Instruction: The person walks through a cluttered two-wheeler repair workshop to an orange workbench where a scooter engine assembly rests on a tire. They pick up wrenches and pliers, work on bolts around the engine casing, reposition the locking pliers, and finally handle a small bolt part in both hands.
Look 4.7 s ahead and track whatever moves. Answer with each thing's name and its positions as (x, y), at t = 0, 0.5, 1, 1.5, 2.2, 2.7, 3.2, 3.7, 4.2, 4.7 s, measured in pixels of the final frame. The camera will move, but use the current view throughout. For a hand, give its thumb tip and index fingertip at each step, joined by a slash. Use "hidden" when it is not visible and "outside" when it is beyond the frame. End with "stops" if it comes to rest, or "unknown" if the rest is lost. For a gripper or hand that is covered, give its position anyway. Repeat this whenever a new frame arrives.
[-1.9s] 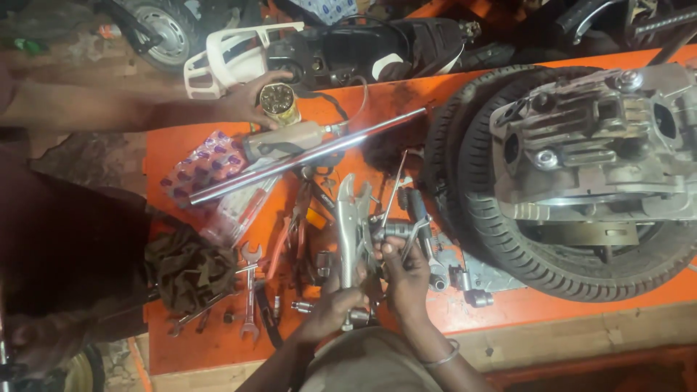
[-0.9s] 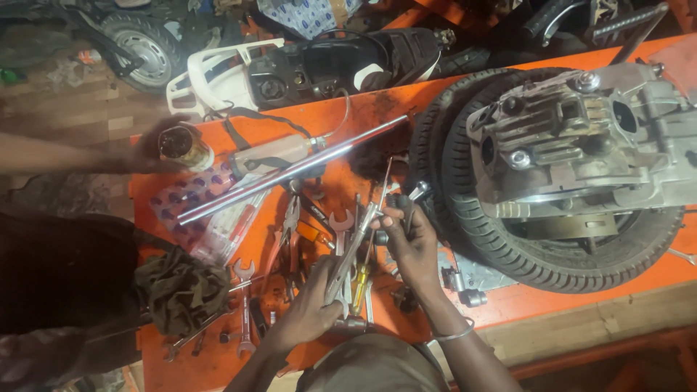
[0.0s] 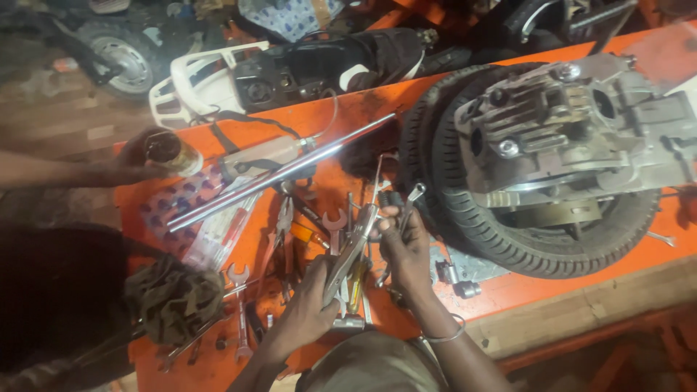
silver locking pliers: (351, 253) (379, 231) (374, 187) (406, 165) (410, 159) (411, 144) (408, 149) (414, 168) (412, 166) (406, 173)
slim steel ring spanner: (404, 220) (398, 225) (390, 198) (436, 170) (428, 181) (425, 188) (438, 196) (438, 196) (463, 199) (421, 192)
short steel bolt: (377, 213) (410, 194) (411, 154) hidden hidden hidden hidden hidden hidden hidden
left hand: (333, 297)/(335, 262) (368, 282)/(349, 247) (352, 228)/(347, 202) (376, 190)/(362, 155) (388, 172)/(372, 142) (385, 139)/(387, 103) (379, 166)/(380, 118) (393, 189)/(375, 146) (396, 178)/(378, 151) (386, 184)/(380, 156)
right hand: (382, 229)/(383, 217) (349, 260)/(357, 237) (366, 218)/(380, 194) (430, 174)/(418, 169) (426, 174)/(414, 170) (424, 170)/(414, 175) (428, 205)/(418, 190) (430, 203)/(423, 186) (460, 212)/(451, 202) (412, 191)/(408, 198)

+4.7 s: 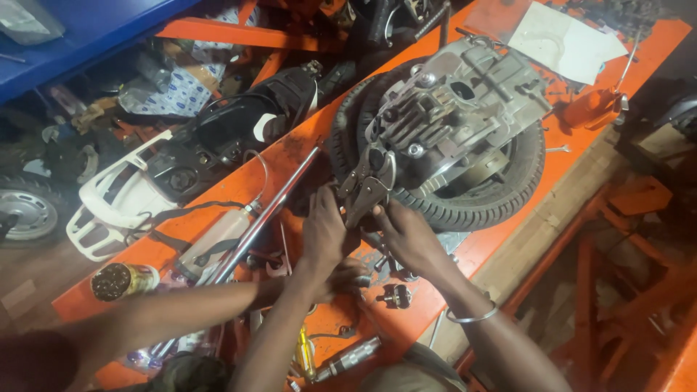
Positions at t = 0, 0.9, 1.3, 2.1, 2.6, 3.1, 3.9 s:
silver locking pliers: (364, 192) (359, 188) (355, 186) (357, 182) (357, 174) (358, 178) (359, 171)
slim steel ring spanner: (386, 205) (381, 207) (407, 195) (370, 201) (412, 190) (390, 195) (362, 194)
left hand: (351, 209)/(335, 187) (346, 214)/(327, 191) (344, 200)/(314, 176) (328, 196)/(318, 173) (337, 194)/(318, 155) (339, 199)/(325, 162) (335, 193)/(321, 162)
right hand: (379, 208)/(377, 214) (376, 201)/(373, 196) (410, 204)/(410, 201) (372, 197)/(367, 191) (414, 199)/(413, 191) (387, 202)/(385, 191) (357, 209)/(359, 195)

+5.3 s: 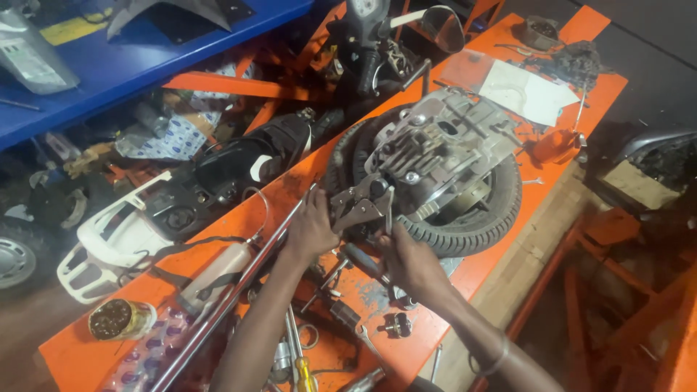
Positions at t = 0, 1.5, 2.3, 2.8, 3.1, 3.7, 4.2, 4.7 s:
slim steel ring spanner: (389, 223) (419, 211) (381, 228) (400, 226) (370, 230) (409, 220) (404, 224) (385, 231)
left hand: (335, 224)/(319, 192) (337, 227)/(323, 192) (336, 227)/(320, 196) (342, 227)/(322, 198) (333, 228)/(322, 197) (338, 228)/(320, 186) (344, 230)/(325, 199) (337, 227)/(326, 205)
right hand: (384, 238)/(381, 237) (428, 226)/(418, 230) (375, 243)/(379, 234) (402, 241)/(398, 234) (368, 234)/(365, 233) (417, 244)/(408, 222) (404, 239)/(395, 225) (382, 237)/(377, 221)

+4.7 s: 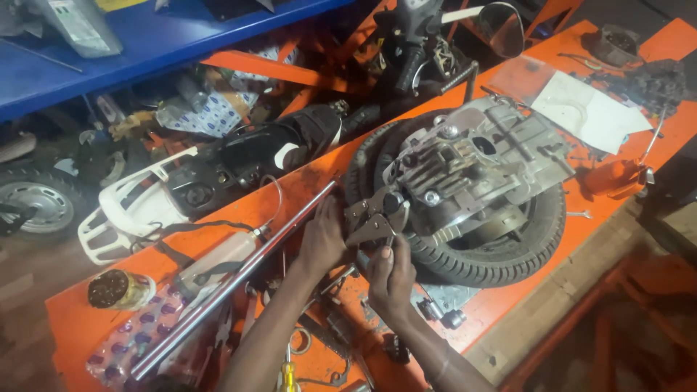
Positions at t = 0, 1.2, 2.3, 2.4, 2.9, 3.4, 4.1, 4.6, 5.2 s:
slim steel ring spanner: (390, 241) (374, 244) (411, 238) (406, 242) (395, 236) (401, 241) (406, 239) (393, 238) (381, 234)
right hand: (385, 247)/(383, 229) (378, 236)/(376, 228) (410, 252)/(409, 240) (404, 250)/(399, 240) (393, 250)/(396, 231) (396, 253)/(398, 246) (406, 256)/(404, 244) (389, 247)/(391, 242) (381, 240)/(377, 235)

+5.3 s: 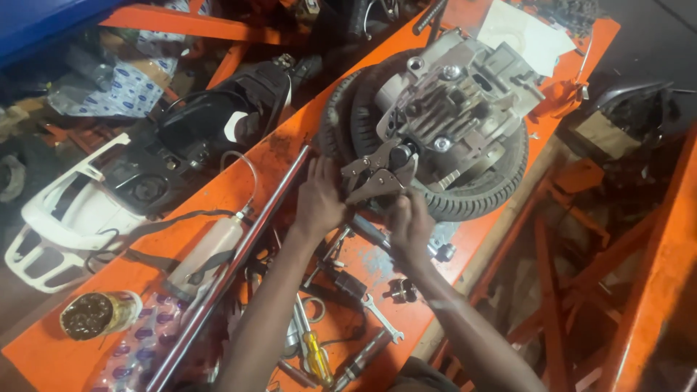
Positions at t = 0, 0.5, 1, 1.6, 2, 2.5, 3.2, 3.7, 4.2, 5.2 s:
slim steel ring spanner: (404, 189) (420, 192) (443, 187) (431, 187) (405, 189) (433, 185) (426, 188) (445, 184) (413, 193) (447, 188)
right hand: (404, 197)/(397, 191) (417, 202)/(411, 199) (454, 193)/(449, 191) (432, 203)/(426, 200) (402, 202)/(400, 202) (440, 203)/(435, 196) (432, 204)/(423, 202) (461, 200)/(451, 184) (417, 202)/(402, 205) (464, 220)/(450, 193)

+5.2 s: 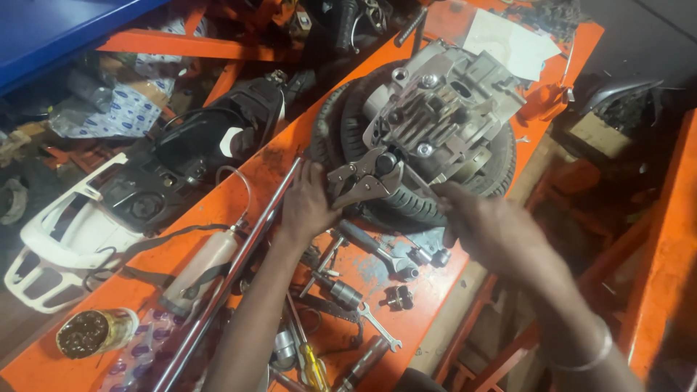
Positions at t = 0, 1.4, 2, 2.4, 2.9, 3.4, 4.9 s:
silver locking pliers: (360, 182) (341, 229) (302, 262) (333, 262) (334, 276) (310, 284) (298, 305)
slim steel ring spanner: (428, 191) (412, 198) (403, 198) (367, 181) (368, 187) (411, 191) (409, 184)
short steel bolt: hidden (361, 192) (317, 227) (347, 228) (347, 237) (319, 246) (305, 269)
left hand: (343, 205)/(317, 166) (345, 235)/(327, 224) (315, 278)/(297, 266) (336, 285)/(319, 266) (341, 301)/(329, 276) (324, 312)/(307, 293) (318, 332)/(294, 301)
right hand: (445, 222)/(431, 195) (422, 231)/(418, 219) (401, 223)/(395, 222) (352, 186)/(343, 192) (353, 216)/(351, 208) (421, 213)/(417, 206) (416, 201)/(399, 196)

